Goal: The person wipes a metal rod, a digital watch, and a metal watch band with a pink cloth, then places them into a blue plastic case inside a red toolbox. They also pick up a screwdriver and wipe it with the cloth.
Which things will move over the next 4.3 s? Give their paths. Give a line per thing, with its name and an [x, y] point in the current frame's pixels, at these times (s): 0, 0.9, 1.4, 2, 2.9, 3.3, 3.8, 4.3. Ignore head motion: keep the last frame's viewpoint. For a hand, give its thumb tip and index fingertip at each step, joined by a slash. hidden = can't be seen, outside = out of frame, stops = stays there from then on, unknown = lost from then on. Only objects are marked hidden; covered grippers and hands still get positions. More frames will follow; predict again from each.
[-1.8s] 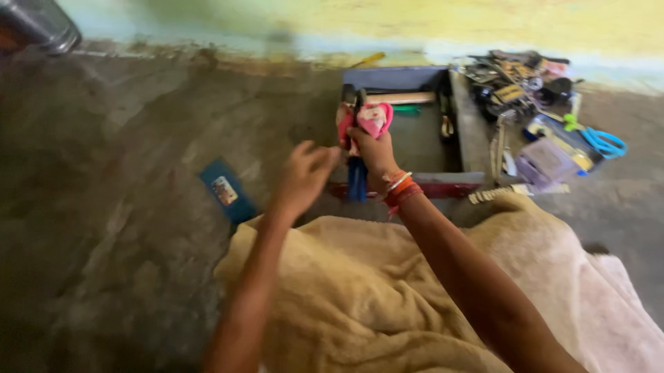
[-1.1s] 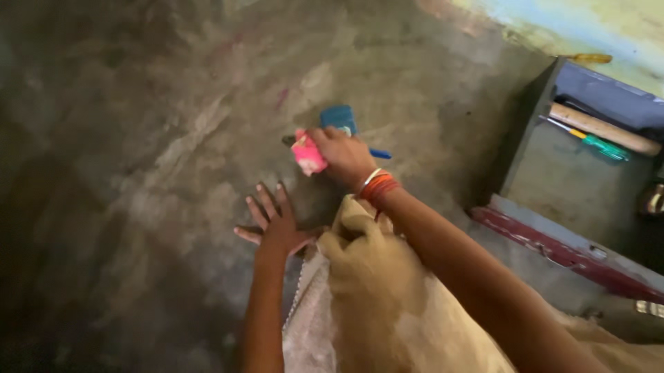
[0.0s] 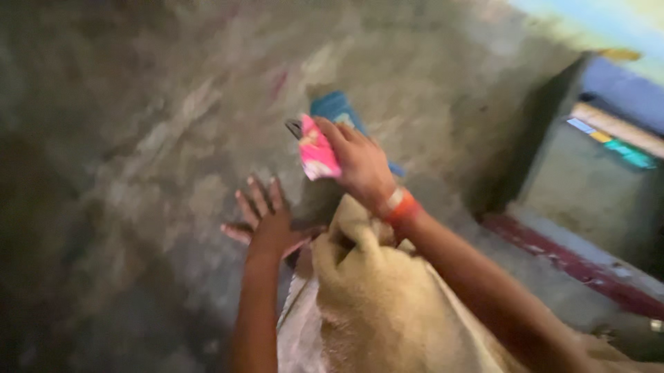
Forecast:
blue-handled pliers: [340, 148] [587, 327] [584, 334] [590, 292] [658, 246] [532, 181] [520, 174] [521, 179]
pink cloth: [316, 151] outside outside [629, 338] outside [569, 153] [536, 167] [539, 168]
left hand: [326, 232]/[268, 178] [639, 372]/[603, 350] [605, 367]/[564, 358] [624, 355]/[609, 353] [610, 216]/[599, 195] [533, 181]/[521, 161] [529, 184]/[521, 164] [532, 187]/[522, 166]
right hand: [319, 167]/[317, 114] [640, 341]/[632, 342] outside [612, 348]/[609, 331] [626, 269]/[647, 257] [549, 160]/[562, 154] [531, 186]/[543, 186] [537, 184]/[548, 177]

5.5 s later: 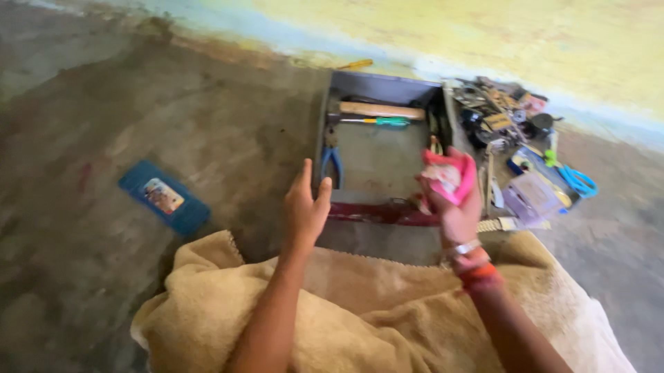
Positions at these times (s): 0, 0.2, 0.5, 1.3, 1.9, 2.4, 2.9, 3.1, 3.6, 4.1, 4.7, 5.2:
pink cloth: [448, 177] [500, 220] [501, 212] [482, 206] [494, 205] [470, 189] [476, 230] [420, 259] [411, 252] [415, 253] [419, 253] [383, 293]
thin straight metal rod: hidden hidden hidden [518, 117] [535, 110] [551, 134] [406, 252] [397, 256] [407, 260] [388, 249] [389, 267] [377, 264]
left hand: [328, 178]/[309, 157] [359, 215]/[336, 176] [401, 231]/[399, 195] [496, 171]/[483, 160] [529, 130]/[529, 132] [538, 99]/[535, 97] [375, 233]/[372, 229] [381, 251]/[380, 245] [393, 252]/[390, 250] [364, 237]/[364, 235] [350, 237]/[353, 233] [359, 240]/[364, 233]
right hand: [428, 189]/[451, 155] [479, 230]/[512, 203] [486, 222]/[517, 200] [478, 206]/[482, 198] [487, 202]/[491, 194] [475, 198]/[479, 189] [477, 252]/[494, 219] [419, 280]/[429, 243] [410, 272]/[413, 249] [415, 272]/[419, 252] [421, 268]/[425, 247] [390, 308]/[384, 282]

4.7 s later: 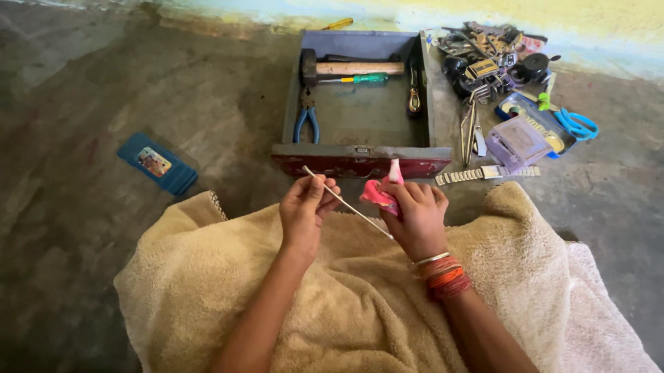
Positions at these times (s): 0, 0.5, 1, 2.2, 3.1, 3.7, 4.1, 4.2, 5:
pink cloth: [382, 192] [353, 233] [370, 209] [385, 190] [368, 201] [401, 178] [379, 192] [414, 177] [416, 174]
thin straight metal rod: [348, 204] [336, 202] [354, 189] [394, 195] [397, 202] [396, 194] stops
left hand: [315, 180]/[320, 177] [323, 182]/[331, 176] [349, 196]/[350, 189] [362, 210]/[365, 210] [364, 211]/[362, 213] [365, 213]/[362, 215] [365, 212]/[362, 211] [364, 211]/[362, 207] [363, 203]/[363, 211]
right hand: [385, 207]/[387, 186] [358, 246]/[357, 224] [365, 230]/[367, 207] [390, 201]/[387, 191] [384, 206]/[376, 194] [410, 190]/[399, 177] [397, 202]/[389, 193] [413, 190]/[411, 181] [418, 190]/[409, 179]

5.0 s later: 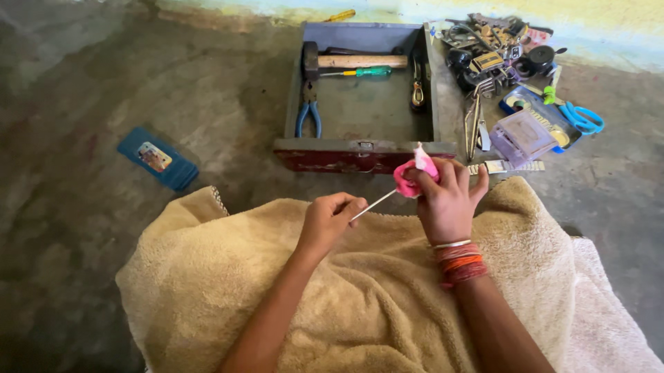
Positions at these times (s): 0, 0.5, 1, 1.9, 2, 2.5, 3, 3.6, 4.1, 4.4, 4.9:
pink cloth: [415, 174] [407, 172] [378, 194] [379, 191] [394, 184] [394, 186] [378, 193] [372, 198] [381, 188] [372, 196] [382, 186]
thin straight metal rod: [390, 194] [389, 192] [381, 203] [379, 199] [381, 196] [379, 197] [377, 197] [374, 211] [375, 198] [379, 203] [370, 198]
left hand: [362, 202]/[361, 211] [364, 208]/[362, 213] [371, 213]/[374, 220] [362, 210]/[362, 205] [362, 207]/[364, 205] [356, 203]/[359, 202] [361, 207]/[359, 209] [362, 214]/[362, 207] [358, 205]/[361, 215] [356, 205]/[356, 201] [354, 202]/[355, 203]
right hand: [417, 190]/[408, 179] [401, 191]/[397, 182] [386, 198]/[384, 186] [384, 201]/[382, 191] [394, 197]/[388, 187] [398, 196]/[395, 183] [387, 204]/[382, 189] [373, 209]/[372, 195] [382, 195]/[382, 186] [380, 200]/[381, 192] [390, 203]/[387, 191]

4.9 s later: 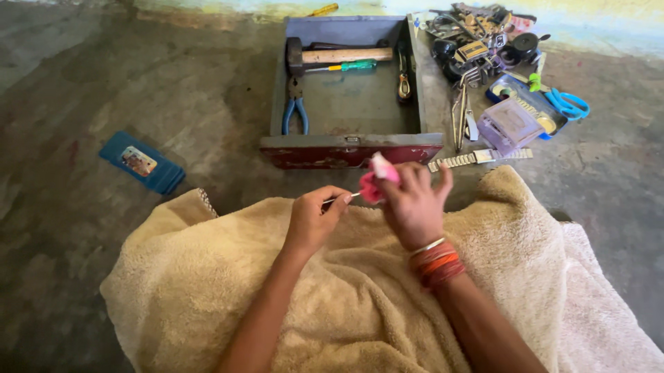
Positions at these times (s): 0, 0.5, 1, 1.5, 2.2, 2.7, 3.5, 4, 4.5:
pink cloth: [378, 179] [388, 177] [396, 176] [435, 157] [432, 163] [452, 129] [428, 110] stops
thin straight metal rod: [365, 192] [371, 189] [375, 189] [378, 175] [386, 111] [392, 109] [332, 107] [309, 105] [313, 109]
left hand: [349, 196]/[350, 197] [356, 202]/[356, 194] [357, 199]/[357, 196] [347, 192]/[346, 193] [376, 102]/[357, 100] [391, 113]/[383, 110] [331, 113]/[332, 112] [311, 110]/[312, 110] [313, 114]/[312, 111]
right hand: [386, 196]/[383, 184] [387, 192]/[385, 182] [393, 188]/[392, 177] [432, 177]/[434, 162] [423, 175]/[425, 164] [439, 143]/[456, 124] [419, 127]/[428, 106] stops

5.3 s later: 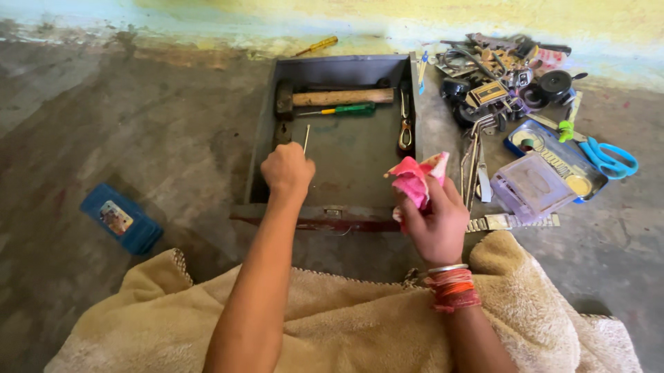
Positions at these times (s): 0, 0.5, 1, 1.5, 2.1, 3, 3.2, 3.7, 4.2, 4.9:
pink cloth: [417, 180] [575, 193] [560, 194] [558, 196] [568, 191] [455, 249] stops
digital watch with grey strap: [483, 182] [483, 182] [501, 183] [499, 195] [540, 120] [317, 262] [340, 260] [336, 246] [329, 292] [360, 322]
blue plastic case: [121, 219] [121, 219] [121, 219] [121, 219] [121, 219] [121, 219] [121, 219] [111, 200] [289, 231] [324, 270]
left hand: [307, 160]/[298, 159] [479, 154]/[473, 151] [493, 186]/[500, 181] [485, 187]/[495, 182] [532, 137]/[518, 128] [293, 272]/[280, 235] [182, 190]/[139, 169] [166, 202]/[100, 213] [284, 277]/[259, 211] [279, 290]/[300, 258]
right hand: [405, 195]/[416, 177] [597, 182]/[589, 181] [598, 185]/[575, 183] [597, 190]/[576, 185] [608, 186]/[582, 179] [307, 264]/[312, 244] [339, 253]/[336, 242] [334, 248]/[337, 231] [323, 277]/[322, 249] [350, 282]/[343, 264]

